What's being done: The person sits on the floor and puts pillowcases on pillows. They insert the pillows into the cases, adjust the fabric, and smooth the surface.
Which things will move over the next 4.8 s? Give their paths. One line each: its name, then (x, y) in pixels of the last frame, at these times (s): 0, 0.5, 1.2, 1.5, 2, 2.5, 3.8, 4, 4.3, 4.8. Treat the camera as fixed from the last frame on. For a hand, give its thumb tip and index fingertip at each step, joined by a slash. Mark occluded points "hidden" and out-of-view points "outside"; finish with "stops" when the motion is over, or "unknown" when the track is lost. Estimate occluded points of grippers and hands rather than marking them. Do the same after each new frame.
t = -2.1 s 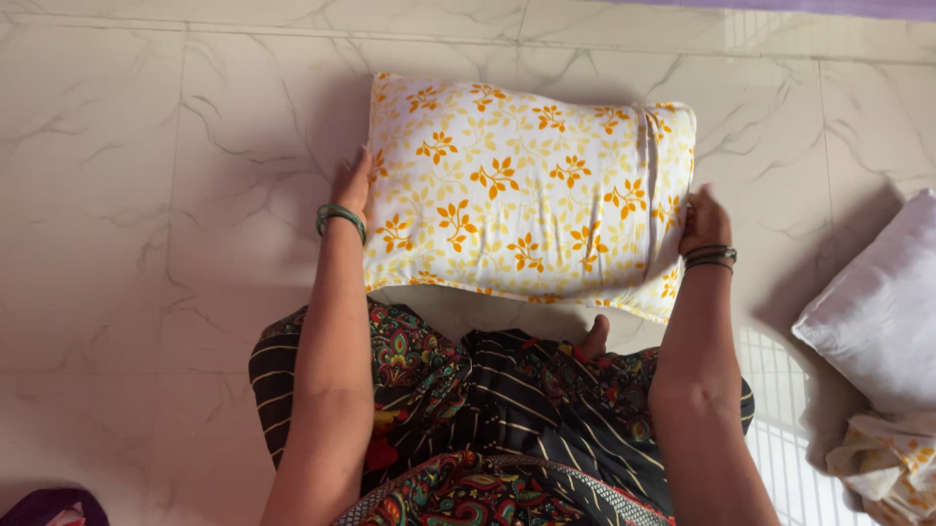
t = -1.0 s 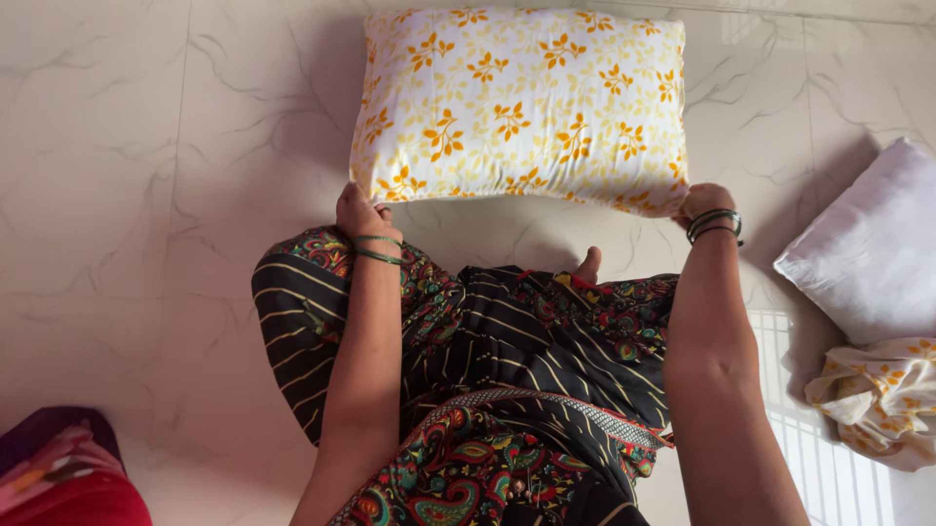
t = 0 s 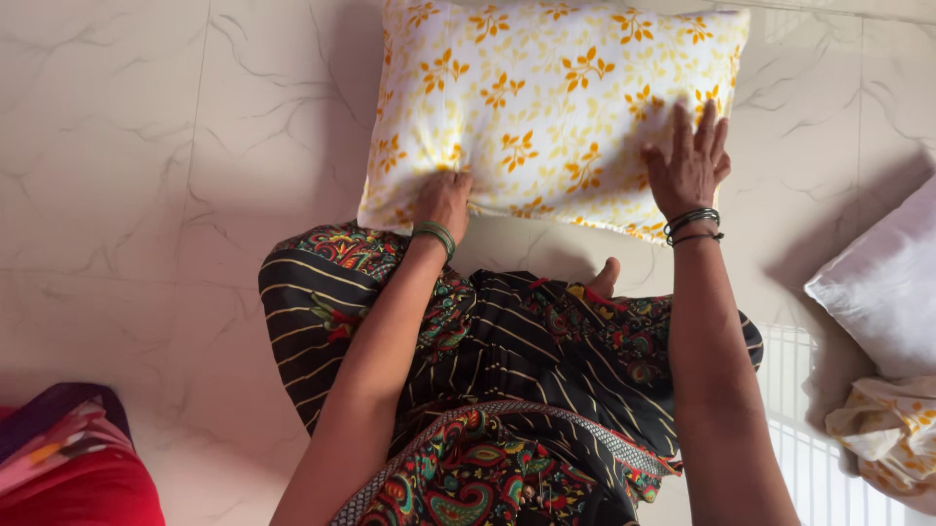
pillow in yellow floral cover: (556, 114) (561, 115) (607, 42) (615, 58) (591, 73) (658, 95) (828, 250) stops
yellow floral pillowcase: (889, 432) (889, 432) (889, 432) (889, 432) (889, 432) (889, 432) outside (872, 327) (592, 345) (528, 380)
plain white pillow: (888, 285) (888, 285) (888, 285) (888, 285) (888, 285) (888, 285) (888, 285) (888, 285) (888, 285) outside
left hand: (459, 196)/(468, 180) (456, 206)/(458, 201) (504, 175)/(472, 85) (457, 181)/(387, 102) (414, 137)/(377, 109) (352, 140)/(325, 109) (529, 288)/(534, 269) (591, 293)/(588, 246) (552, 352)/(569, 328) (441, 274)/(464, 204)
right hand: (645, 149)/(681, 106) (648, 131)/(696, 106) (564, 195)/(613, 106) (625, 216)/(720, 147) (673, 220)/(688, 209) (767, 212)/(777, 202) outside outside/(913, 408) (899, 344)/(851, 318) outside

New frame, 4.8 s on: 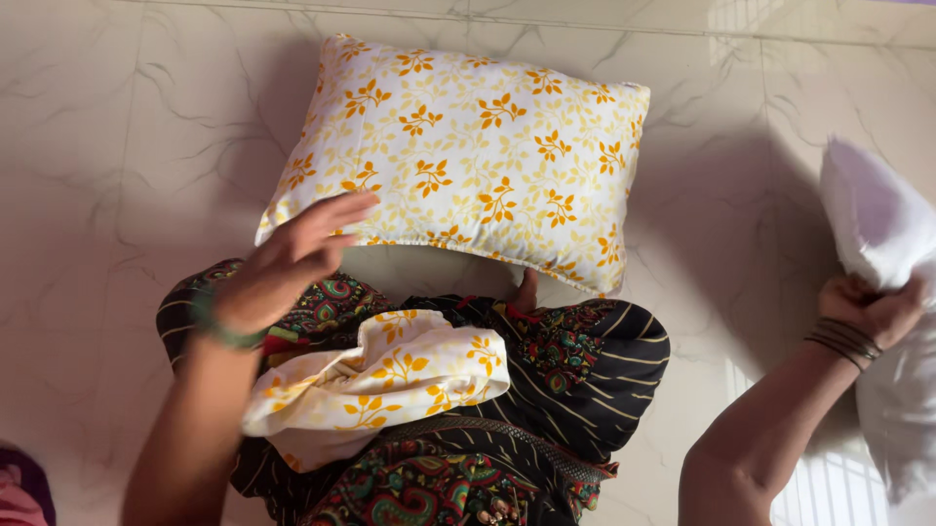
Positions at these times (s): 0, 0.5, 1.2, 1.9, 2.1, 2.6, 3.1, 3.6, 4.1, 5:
pillow in yellow floral cover: (465, 158) (465, 158) (537, 182) outside hidden hidden hidden hidden hidden hidden
yellow floral pillowcase: (383, 380) (383, 380) (383, 380) (383, 380) (383, 380) (383, 380) (383, 380) (383, 380) (393, 244) (435, 167)
plain white pillow: (889, 292) (436, 126) (314, 158) (378, 166) (391, 174) (398, 186) (452, 167) (558, 179) (621, 174) (621, 174)
left hand: (336, 261)/(364, 208) (411, 248)/(436, 221) (283, 243)/(322, 219) (316, 230)/(355, 210) (331, 236)/(369, 216) (372, 253)/(397, 239) (406, 246)/(426, 240) (470, 332)/(478, 314) (386, 182)/(412, 167) (270, 154)/(276, 151)
right hand: (926, 271)/(900, 257) (501, 281)/(500, 253) (627, 247)/(627, 240) outside outside outside (568, 211)/(588, 204) (617, 200)/(640, 195) (532, 227)/(532, 210) (756, 189)/(758, 199)

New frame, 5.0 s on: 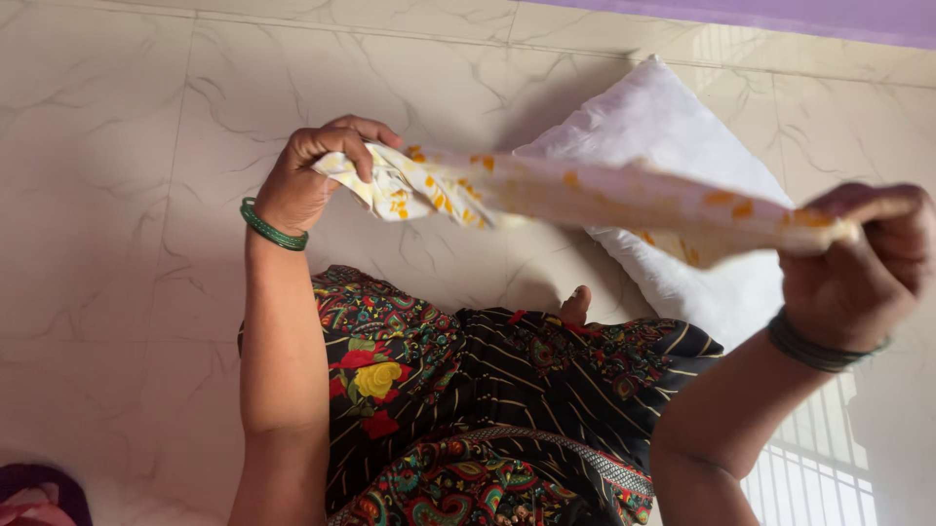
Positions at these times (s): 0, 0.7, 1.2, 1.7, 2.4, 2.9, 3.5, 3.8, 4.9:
yellow floral pillowcase: (585, 197) (428, 116) (444, 137) (445, 126) (469, 151) (473, 149) (456, 150) (452, 132) (433, 141)
plain white pillow: (680, 183) (680, 183) (680, 183) (669, 163) (719, 208) (684, 259) (649, 235) (651, 234) (600, 209)
left hand: (348, 175)/(358, 173) (360, 145)/(365, 119) (437, 217)/(437, 186) (487, 246)/(484, 238) (476, 201)/(478, 197) (465, 186)/(466, 146) (469, 214)/(480, 173) (486, 236)/(500, 195) (458, 225)/(462, 235)
right hand: (835, 213)/(837, 223) (604, 192)/(608, 173) (503, 247)/(495, 242) (589, 194)/(602, 132) (797, 270)/(794, 228) (755, 328)/(754, 301) (679, 251)/(646, 221) (588, 252)/(565, 217) (501, 250)/(485, 220)

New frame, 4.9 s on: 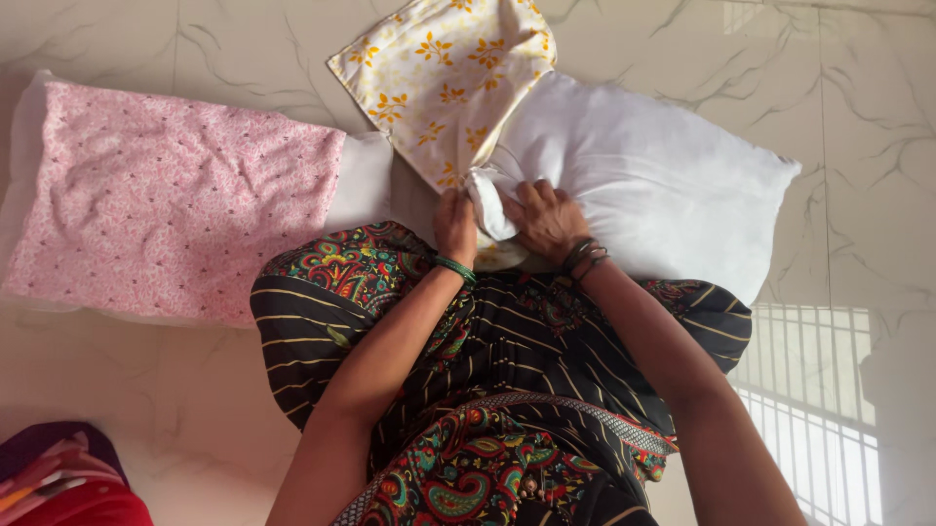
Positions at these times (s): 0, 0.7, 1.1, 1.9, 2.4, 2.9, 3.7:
yellow floral pillowcase: (446, 95) (501, 126) (525, 144) (516, 136) (508, 132) (473, 147) (466, 142)
plain white pillow: (643, 190) (681, 199) (689, 190) (682, 187) (683, 189) (663, 181) (641, 187)
white pillow with pink patterned cover: (187, 202) (187, 202) (187, 202) (118, 276) (159, 384) (177, 361) (177, 361)
left hand: (473, 188)/(477, 199) (538, 264)/(520, 231) (568, 337)/(580, 323) (273, 294)/(269, 256) (317, 487)/(315, 425) (544, 240)/(545, 184) (525, 198)/(521, 159)
right hand: (520, 217)/(503, 184) (568, 155)/(574, 131) (580, 148)/(596, 114) (524, 174)/(529, 142) (518, 191)/(522, 164) (541, 246)/(523, 228) (553, 145)/(577, 100)

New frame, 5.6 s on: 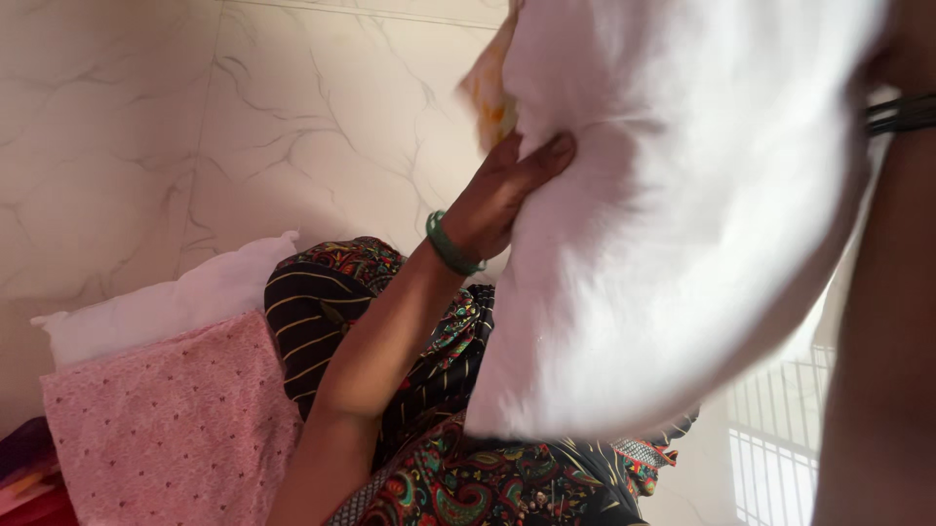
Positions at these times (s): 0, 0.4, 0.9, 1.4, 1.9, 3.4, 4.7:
yellow floral pillowcase: (493, 95) (549, 122) (552, 123) (569, 179) (547, 194) (490, 140) (547, 195)
plain white pillow: (665, 205) (567, 294) (573, 292) (614, 320) (596, 350) (517, 327) (590, 317)
left hand: (551, 155)/(561, 125) (484, 233)/(460, 224) (463, 205)/(464, 216) (513, 338)/(505, 340) (474, 346)/(464, 349) (518, 233)/(524, 215) (480, 271)/(469, 244)
right hand: (827, 26)/(844, 2) (601, 188)/(606, 188) (479, 209)/(485, 187) (515, 170)/(517, 150) (560, 310)/(550, 291) (596, 251)/(590, 266) (578, 366)/(575, 315)

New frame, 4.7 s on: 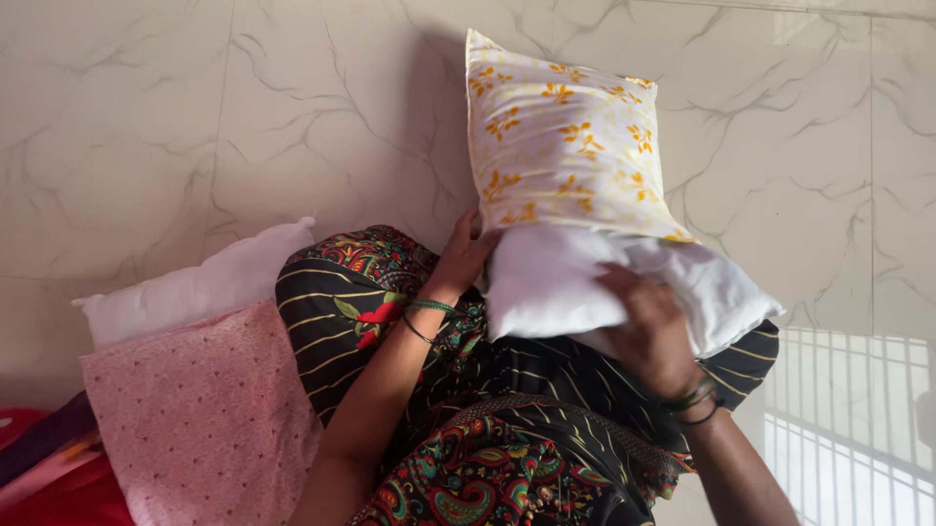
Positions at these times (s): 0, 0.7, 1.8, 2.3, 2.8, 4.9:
yellow floral pillowcase: (563, 149) (523, 133) (531, 176) (533, 177) (540, 162) (551, 163)
plain white pillow: (607, 278) (558, 293) (614, 295) (566, 301) (601, 299) (568, 294)
left hand: (494, 233)/(483, 206) (473, 277)/(484, 255) (483, 319)/(483, 281) (648, 334)/(707, 287) (587, 286)/(582, 216) (544, 283)/(528, 285)
right hand: (592, 325)/(590, 272) (475, 203)/(478, 199) (515, 270)/(514, 257) (668, 284)/(665, 274) (648, 251)/(664, 213) (621, 122)/(661, 86)

